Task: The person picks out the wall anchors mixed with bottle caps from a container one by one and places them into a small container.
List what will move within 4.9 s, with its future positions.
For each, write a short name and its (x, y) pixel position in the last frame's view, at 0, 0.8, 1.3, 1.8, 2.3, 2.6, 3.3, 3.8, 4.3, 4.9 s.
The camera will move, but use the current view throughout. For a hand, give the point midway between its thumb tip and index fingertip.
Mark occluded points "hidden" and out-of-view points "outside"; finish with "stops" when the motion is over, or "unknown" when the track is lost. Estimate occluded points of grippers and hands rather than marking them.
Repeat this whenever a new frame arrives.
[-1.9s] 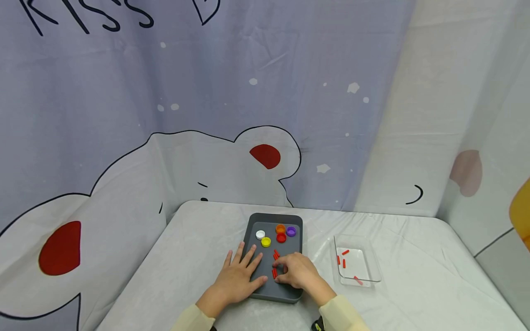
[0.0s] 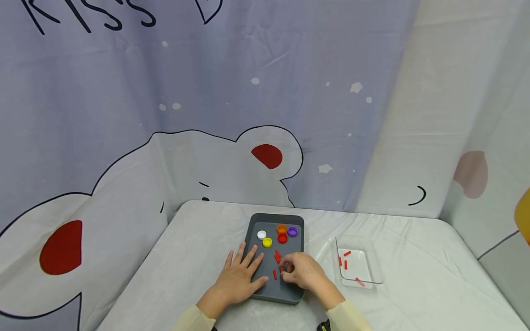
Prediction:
red wall anchor: (282, 268) (292, 254) (305, 247) (321, 243) (342, 238) (350, 237) (351, 259) stops
right hand: (279, 269) (289, 255) (303, 249) (317, 244) (337, 239) (345, 238) (353, 238) (334, 237) (312, 237) (290, 240)

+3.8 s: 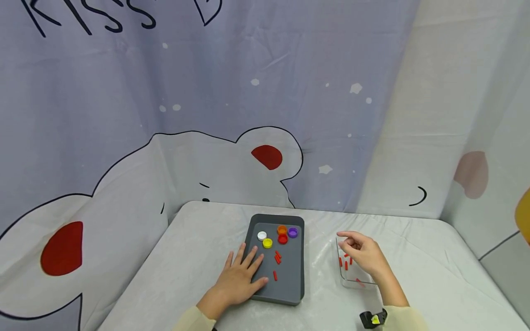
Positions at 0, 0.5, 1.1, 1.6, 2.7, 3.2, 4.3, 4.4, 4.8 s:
red wall anchor: (277, 254) (277, 254) (277, 254) (277, 254) (277, 254) (277, 253) (280, 244) (280, 243) (286, 236)
right hand: (334, 238) (313, 238) (291, 241) (277, 247) (274, 253) (275, 254) (277, 244) (278, 243) (282, 237)

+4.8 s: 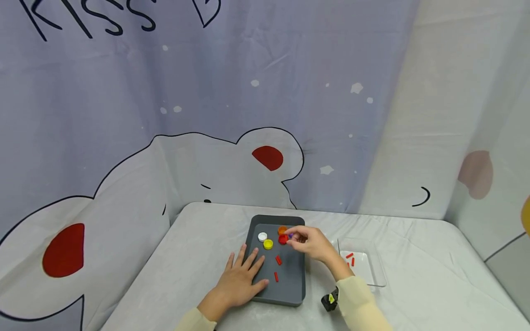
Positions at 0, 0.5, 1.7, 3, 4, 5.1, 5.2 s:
red wall anchor: (287, 237) (298, 238) (336, 240) (364, 247) (359, 267) stops
right hand: (283, 238) (295, 239) (332, 241) (360, 247) (339, 244) (297, 243) (294, 244)

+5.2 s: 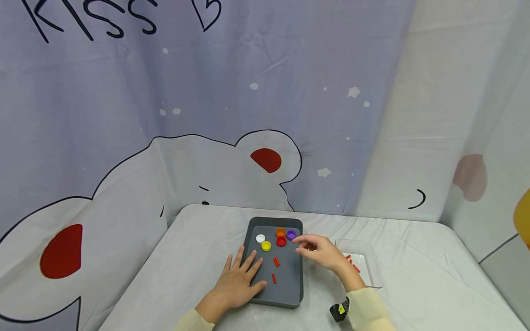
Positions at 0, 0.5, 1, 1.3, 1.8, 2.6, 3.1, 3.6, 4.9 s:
red wall anchor: (277, 261) (277, 261) (277, 261) (277, 261) (277, 261) (277, 261) (278, 260) (279, 257) (311, 244)
right hand: (292, 245) (281, 248) (274, 254) (274, 259) (274, 260) (274, 261) (276, 261) (277, 257) (307, 244)

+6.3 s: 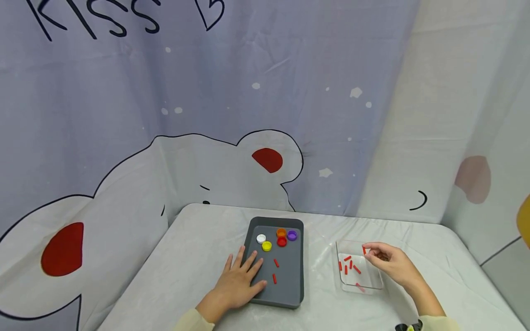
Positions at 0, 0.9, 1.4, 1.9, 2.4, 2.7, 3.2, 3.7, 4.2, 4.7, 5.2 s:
red wall anchor: (364, 250) (365, 265) stops
red wall anchor: (276, 263) (276, 263) (276, 263) (276, 263) (276, 263) (276, 263) (276, 263) (276, 263) (276, 262) (279, 262) (278, 250)
right hand: (360, 250) (349, 244) (318, 241) (295, 247) (279, 254) (273, 260) (272, 262) (272, 263) (273, 263) (276, 261) (275, 250)

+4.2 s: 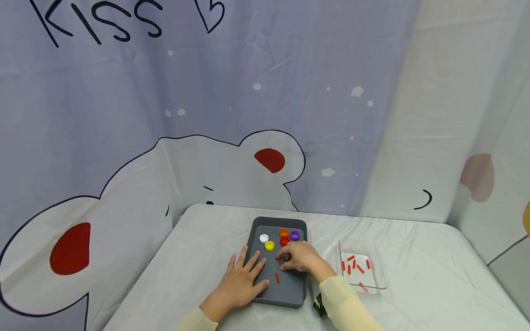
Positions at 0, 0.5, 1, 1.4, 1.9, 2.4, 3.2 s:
red wall anchor: (279, 262) (282, 261) (280, 250) (291, 248) (307, 248) (325, 249) (354, 252)
right hand: (276, 263) (279, 261) (278, 250) (287, 249) (303, 248) (321, 249) (349, 253)

